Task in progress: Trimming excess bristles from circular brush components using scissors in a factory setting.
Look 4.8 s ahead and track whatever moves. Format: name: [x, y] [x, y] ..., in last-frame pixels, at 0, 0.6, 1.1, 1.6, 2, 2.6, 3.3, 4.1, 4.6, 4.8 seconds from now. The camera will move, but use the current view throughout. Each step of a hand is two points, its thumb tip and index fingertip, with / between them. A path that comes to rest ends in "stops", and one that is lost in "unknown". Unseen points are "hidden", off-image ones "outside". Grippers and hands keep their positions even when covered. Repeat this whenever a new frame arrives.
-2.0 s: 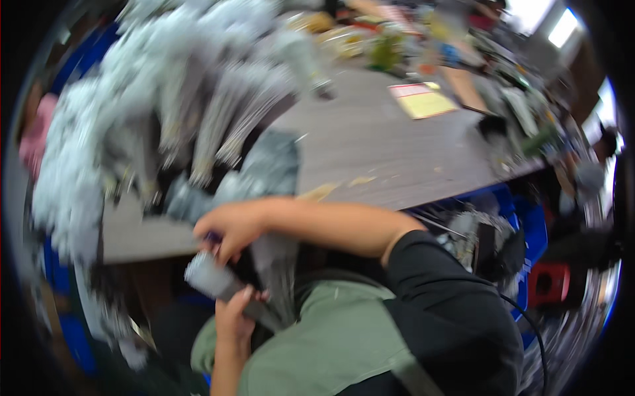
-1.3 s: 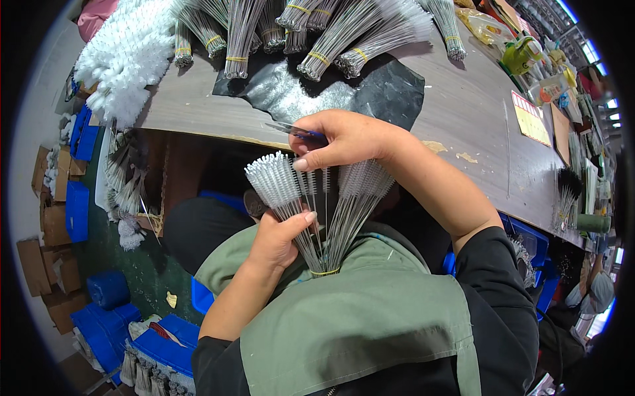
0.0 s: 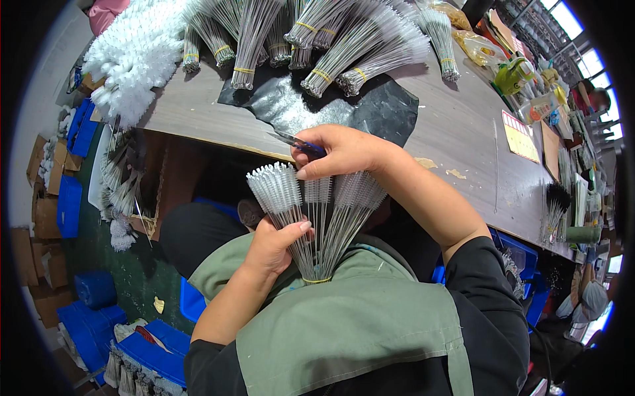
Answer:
small blue-handled snips: [303, 146] [299, 159] [293, 151] [292, 155] [292, 157] [294, 156] [293, 156] [295, 156] stops
right hand: [302, 179]/[300, 164] [288, 183]/[295, 175] [281, 161]/[293, 174] [282, 181]/[288, 169] [285, 184]/[289, 168] [290, 190]/[294, 171] [291, 189]/[294, 170] [295, 189]/[297, 171] stops

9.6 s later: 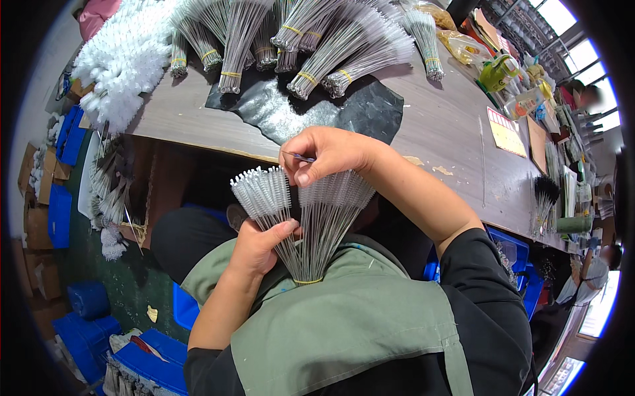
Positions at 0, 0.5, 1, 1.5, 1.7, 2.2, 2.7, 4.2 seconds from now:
small blue-handled snips: [301, 157] [295, 152] [298, 152] [274, 148] [284, 143] [285, 139] [289, 142] [322, 203]
right hand: [297, 194]/[295, 175] [285, 182]/[288, 172] [289, 184]/[296, 176] [267, 180]/[276, 171] [281, 186]/[277, 171] [284, 190]/[282, 162] [289, 192]/[286, 162] [335, 215]/[317, 187]

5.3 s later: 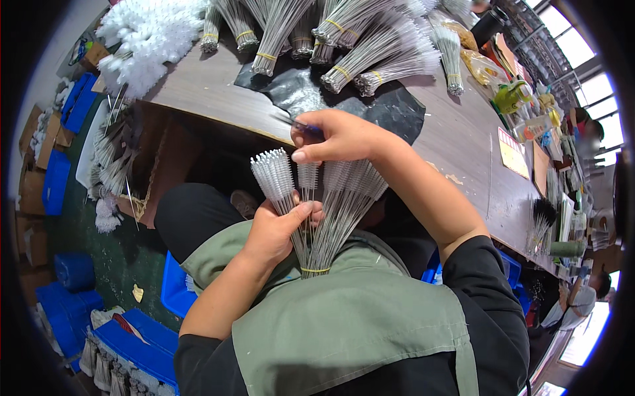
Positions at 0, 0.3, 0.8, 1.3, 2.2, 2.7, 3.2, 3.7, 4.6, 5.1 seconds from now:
small blue-handled snips: [301, 126] [305, 123] [320, 126] [325, 130] [306, 126] [306, 126] [310, 129] [307, 136] [306, 126] [307, 128]
left hand: [311, 205]/[300, 199] [301, 205]/[291, 197] [311, 212]/[306, 197] [310, 210]/[308, 196] [302, 208]/[301, 198] [299, 209]/[297, 194] [300, 210]/[295, 199] [308, 210]/[299, 198] [295, 210]/[294, 195] [295, 210]/[294, 200]
right hand: [296, 158]/[297, 145] [302, 159]/[294, 144] [307, 164]/[304, 149] [315, 167]/[313, 152] [302, 166]/[307, 153] [302, 166]/[302, 152] [300, 167]/[310, 155] [301, 172]/[299, 156] stops

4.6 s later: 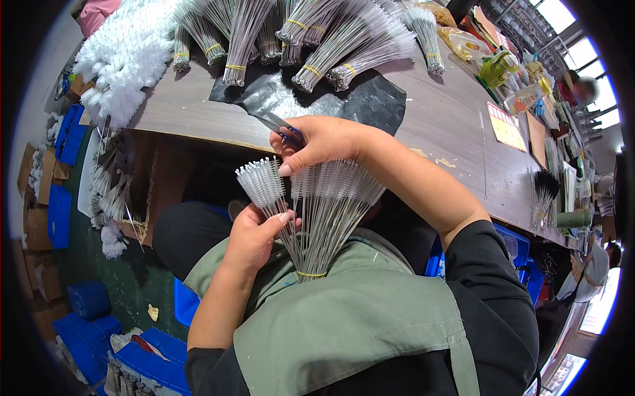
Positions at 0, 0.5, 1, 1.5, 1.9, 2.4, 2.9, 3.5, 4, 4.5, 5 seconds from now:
banded bundle of wire brushes: [311, 210] [310, 210] [311, 210] [311, 211] [313, 210] [318, 207] [316, 210] [314, 208] [307, 212] [287, 201] [297, 198]
small blue-handled snips: [284, 131] [284, 134] [285, 141] [290, 146] [286, 135] [291, 131] [275, 144] [278, 139] [270, 146] [263, 154] [276, 164]
left hand: [284, 216]/[283, 200] [284, 216]/[283, 205] [290, 216]/[286, 197] [291, 216]/[285, 204] [288, 216]/[283, 205] [307, 216]/[302, 207] [303, 213]/[299, 198] [295, 209]/[294, 195] [292, 216]/[290, 199] [283, 217]/[284, 194] [292, 214]/[290, 188]
right hand: [284, 179]/[282, 161] [287, 181]/[281, 161] [284, 181]/[278, 162] [289, 185]/[283, 168] [288, 181]/[279, 163] [289, 154]/[289, 158] [277, 180]/[281, 165] [281, 182]/[282, 163] [272, 184]/[272, 162] [265, 175]/[266, 155] [275, 179]/[277, 159]

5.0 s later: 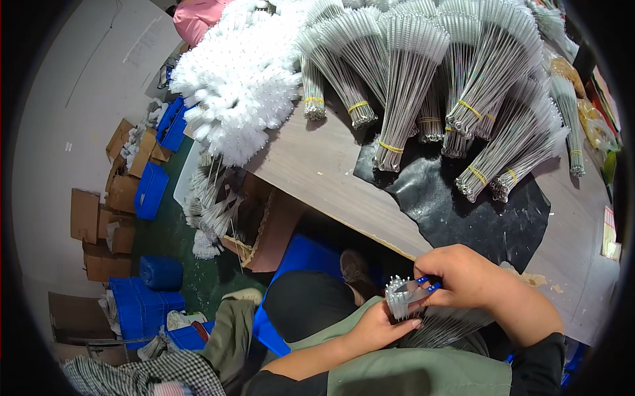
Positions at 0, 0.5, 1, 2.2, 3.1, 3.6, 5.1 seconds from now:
small blue-handled snips: [422, 287] [427, 290] [420, 277] [430, 272] [423, 268] [425, 270] [422, 285]
right hand: [418, 304]/[424, 282] [423, 313]/[429, 287] [419, 307]/[423, 281] [422, 300]/[422, 279] [419, 293]/[418, 279] [417, 294]/[414, 280] [417, 302]/[410, 288]

